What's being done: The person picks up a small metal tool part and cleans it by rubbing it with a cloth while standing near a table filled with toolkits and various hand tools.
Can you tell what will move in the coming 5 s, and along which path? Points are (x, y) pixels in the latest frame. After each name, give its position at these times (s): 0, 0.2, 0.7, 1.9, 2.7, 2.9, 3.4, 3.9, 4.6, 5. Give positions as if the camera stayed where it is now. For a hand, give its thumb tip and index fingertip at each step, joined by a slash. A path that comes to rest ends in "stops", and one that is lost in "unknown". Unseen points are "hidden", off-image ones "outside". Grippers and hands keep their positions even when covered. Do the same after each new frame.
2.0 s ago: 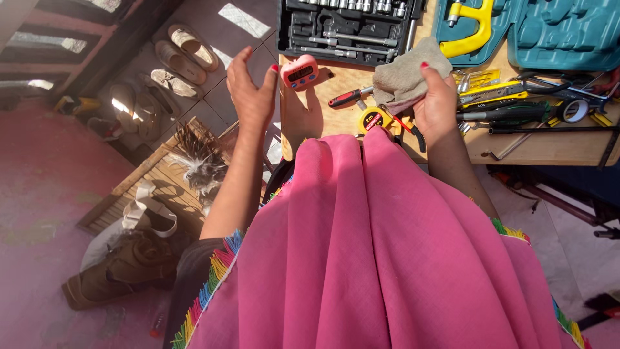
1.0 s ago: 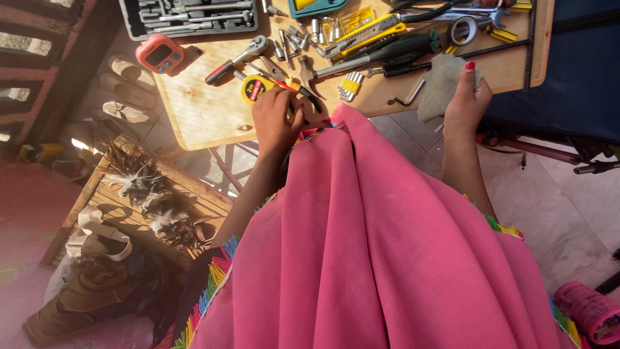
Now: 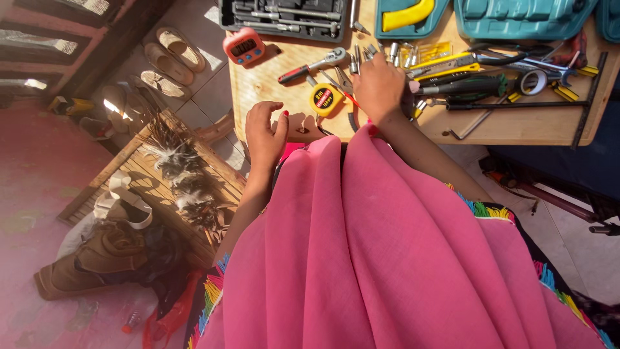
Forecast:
grey cleaning cloth: (409, 95) (368, 88) (382, 102) (422, 111) (376, 124) (365, 127) (412, 88) (377, 87) (347, 119) (277, 118)
left hand: (285, 115)/(279, 106) (270, 105)/(265, 95) (280, 93)/(278, 86) (312, 105)/(312, 98) (344, 104)/(354, 81) (341, 102)/(341, 97) (344, 88)/(342, 90) (383, 105)/(383, 92) (339, 124)/(331, 127) (281, 127)/(287, 138)
right hand: (354, 77)/(362, 72) (368, 58)/(373, 59) (331, 77)/(338, 74) (385, 63)/(394, 65) (346, 101)/(360, 97) (347, 106)/(358, 103) (435, 85)/(436, 75) (409, 112)/(402, 86) (352, 118)/(345, 117) (283, 130)/(289, 126)

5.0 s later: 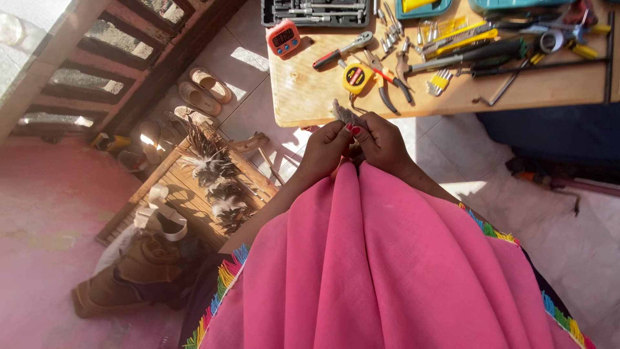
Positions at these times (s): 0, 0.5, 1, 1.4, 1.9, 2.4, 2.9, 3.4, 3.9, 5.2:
grey cleaning cloth: (347, 120) (377, 130) (387, 110) (413, 111) (440, 86) (449, 84) (390, 91) (354, 83) (347, 81) (404, 110)
left hand: (349, 129)/(352, 140) (378, 140)/(370, 148) (384, 119)/(376, 137) (415, 124)/(413, 121) (448, 95)/(443, 106) (449, 83)/(440, 86) (385, 91)/(379, 97) (357, 82)/(358, 94) (342, 90)/(342, 92) (390, 102)/(389, 102)
right hand: (354, 130)/(357, 128) (390, 126)/(380, 131) (392, 128)/(393, 125) (430, 101)/(413, 95) (468, 79)/(453, 85) (458, 72)/(447, 78) (391, 82)/(388, 88) (361, 81)/(364, 82) (355, 90)/(355, 86) (404, 100)/(396, 106)

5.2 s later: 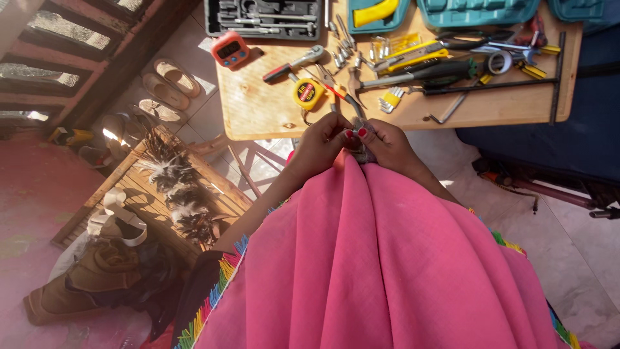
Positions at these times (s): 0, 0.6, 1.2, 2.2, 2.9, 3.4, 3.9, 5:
grey cleaning cloth: (360, 139) (372, 156) (377, 147) (312, 112) (307, 114) (311, 112) (334, 138) (452, 138)
left hand: (346, 132)/(346, 132) (364, 155)/(363, 155) (364, 144)/(362, 149) (307, 118)/(315, 115) (293, 118)/(295, 119) (308, 124)/(309, 129) (330, 135)/(329, 132) (459, 136)/(463, 140)
right hand: (360, 130)/(353, 134) (369, 147)/(366, 155) (369, 146)/(369, 151) (329, 133)/(327, 120) (307, 129)/(313, 125) (322, 131)/(321, 114) (340, 135)/(339, 141) (461, 140)/(458, 146)

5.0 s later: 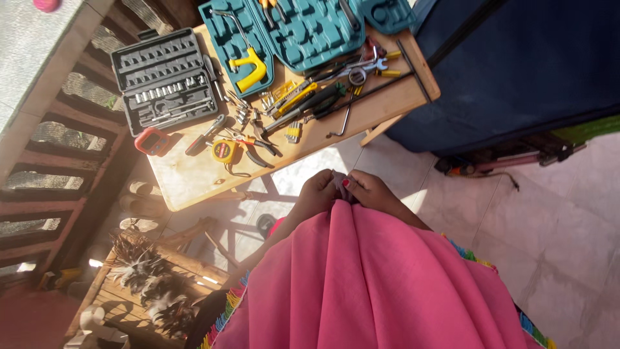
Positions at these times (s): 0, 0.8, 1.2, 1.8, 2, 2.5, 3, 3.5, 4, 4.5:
grey cleaning cloth: (340, 184) (334, 146) (315, 144) (291, 160) (292, 157) (319, 171) (368, 231) (416, 260) (435, 247) (457, 232)
left hand: (338, 181)/(343, 183) (329, 144)/(332, 150) (310, 136)/(313, 139) (279, 152)/(285, 148) (279, 152)/(285, 147) (310, 168)/(314, 165) (366, 232)/(365, 229) (415, 256)/(414, 252) (449, 248)/(446, 243) (439, 232)/(440, 231)
right hand: (346, 183)/(349, 188) (338, 143)/(338, 150) (320, 139)/(318, 146) (298, 156)/(291, 160) (301, 149)/(293, 151) (329, 164)/(318, 165) (377, 230)/(364, 224) (424, 261)/(410, 255) (445, 250)/(437, 245) (463, 238)/(462, 229)

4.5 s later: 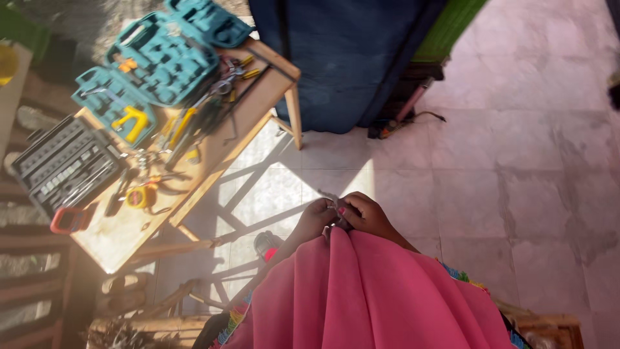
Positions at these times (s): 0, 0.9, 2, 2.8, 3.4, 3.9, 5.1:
grey cleaning cloth: (338, 208) (207, 170) (190, 117) (153, 139) (151, 162) (130, 162) (149, 199)
left hand: (336, 214)/(338, 212) (212, 172)/(215, 175) (189, 124)/(188, 124) (148, 145)/(158, 145) (116, 167)/(113, 165) (98, 168)/(98, 167) (145, 230)/(147, 229)
right hand: (344, 211)/(342, 203) (211, 173)/(208, 166) (190, 113)/(187, 114) (158, 139)/(151, 138) (139, 153)/(151, 163) (120, 158)/(126, 164) (143, 183)/(138, 196)

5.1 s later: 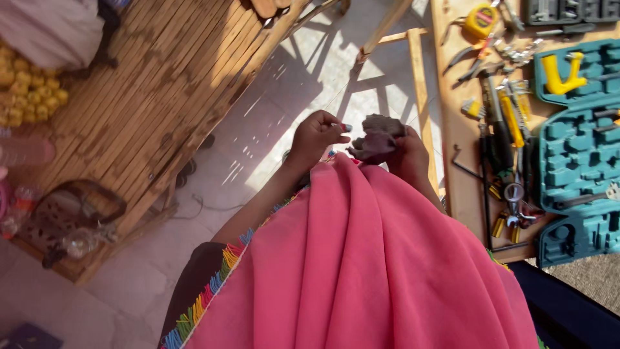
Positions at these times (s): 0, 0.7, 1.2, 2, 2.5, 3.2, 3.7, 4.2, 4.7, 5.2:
grey cleaning cloth: (378, 138) (296, 70) (244, 35) (243, 58) (262, 79) (231, 62) (209, 28) (237, 21) outside outside
small metal socket: (346, 127) (270, 90) hidden hidden hidden hidden hidden (215, 12) outside hidden
left hand: (341, 130)/(342, 128) (267, 93)/(273, 103) (263, 66)/(273, 75) (255, 73)/(264, 78) (245, 69)/(243, 71) (218, 52)/(216, 58) (213, 40)/(223, 49) (215, 15)/(211, 13) outside outside
right hand: (398, 144)/(389, 125) (314, 70)/(306, 68) (254, 48)/(249, 44) (238, 48)/(246, 50) (254, 66)/(258, 79) (222, 45)/(230, 61) (199, 14)/(216, 21) outside/(236, 15) outside outside

